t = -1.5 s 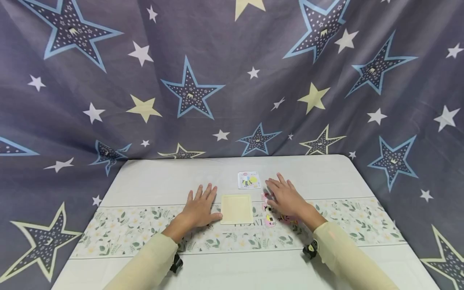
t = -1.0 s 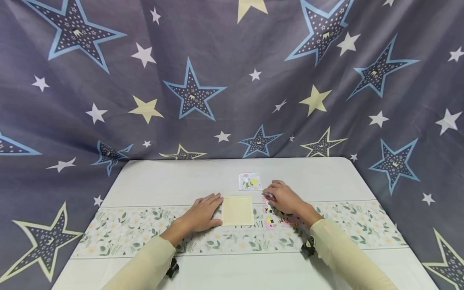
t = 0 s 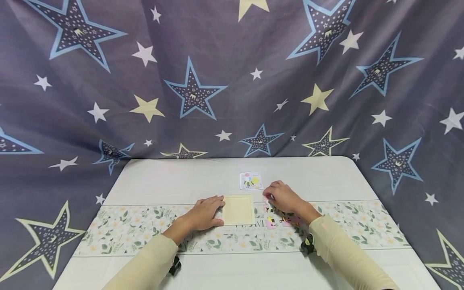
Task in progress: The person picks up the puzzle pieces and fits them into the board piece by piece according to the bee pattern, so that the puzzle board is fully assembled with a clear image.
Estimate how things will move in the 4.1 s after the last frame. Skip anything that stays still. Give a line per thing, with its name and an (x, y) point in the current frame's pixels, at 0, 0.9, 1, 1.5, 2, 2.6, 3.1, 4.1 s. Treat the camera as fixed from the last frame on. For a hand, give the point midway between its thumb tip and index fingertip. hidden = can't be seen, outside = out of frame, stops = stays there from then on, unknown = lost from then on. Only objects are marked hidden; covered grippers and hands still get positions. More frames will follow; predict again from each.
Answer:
pink corner puzzle piece with red flower: (268, 198) (250, 199) (247, 199) (235, 202) (228, 202) stops
right hand: (260, 197) (244, 198) (242, 198) (230, 199) (224, 200) (225, 202) (226, 200) (254, 193)

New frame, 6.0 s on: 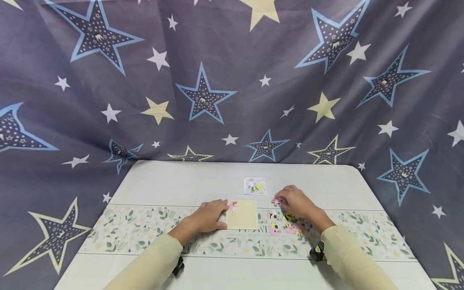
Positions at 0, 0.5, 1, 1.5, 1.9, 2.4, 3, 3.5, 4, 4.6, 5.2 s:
pink edge puzzle piece with wing tip: (276, 201) (266, 202) (254, 204) (243, 204) stops
right hand: (272, 201) (262, 201) (250, 202) (239, 203) (237, 203) (236, 204) (239, 202) (252, 200) (267, 197) (285, 199) (287, 200)

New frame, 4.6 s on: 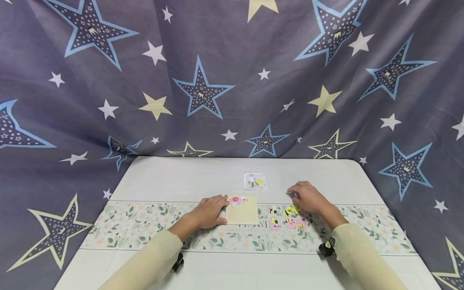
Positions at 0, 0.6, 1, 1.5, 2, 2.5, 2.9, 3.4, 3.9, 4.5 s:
pink corner puzzle piece with antennae: (294, 196) (295, 197) (290, 197) (277, 198) (266, 199) (256, 200) (252, 200) stops
right hand: (285, 194) (287, 196) (284, 195) (272, 196) (260, 197) (250, 199) (246, 200) (243, 201) (243, 201) (250, 197)

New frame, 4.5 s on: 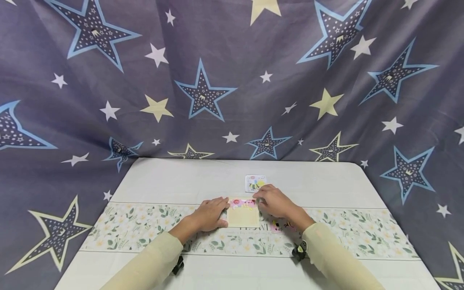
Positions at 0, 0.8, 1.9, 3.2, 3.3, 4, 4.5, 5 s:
puzzle piece with striped bee tail: hidden (273, 213) (268, 211) (236, 212) stops
right hand: (251, 200) (265, 211) (261, 208) (231, 210) (229, 211) (228, 211) (229, 211) (240, 205)

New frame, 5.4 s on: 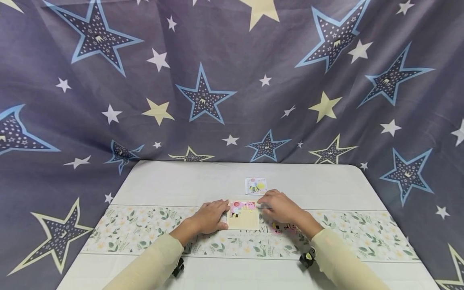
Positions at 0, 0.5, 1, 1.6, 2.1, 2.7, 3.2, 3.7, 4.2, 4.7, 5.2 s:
puzzle piece with bee body and blue wing: hidden hidden (288, 215) (288, 215) (283, 213) (268, 212) (254, 213) (244, 215) stops
right hand: (255, 206) (270, 209) (280, 215) (281, 214) (276, 211) (261, 209) (249, 210) (238, 212) stops

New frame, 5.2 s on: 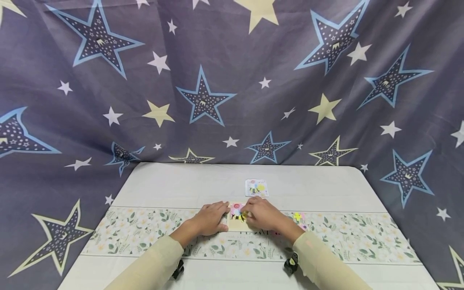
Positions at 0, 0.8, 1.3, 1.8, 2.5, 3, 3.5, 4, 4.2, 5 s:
puzzle piece with yellow bee face: (299, 217) hidden hidden hidden (298, 216) (298, 216) (288, 214) (273, 214) (268, 214) (252, 216)
right hand: (239, 214) (256, 209) (272, 209) (288, 211) (291, 216) (291, 215) (281, 212) (267, 212) (262, 212) (248, 215)

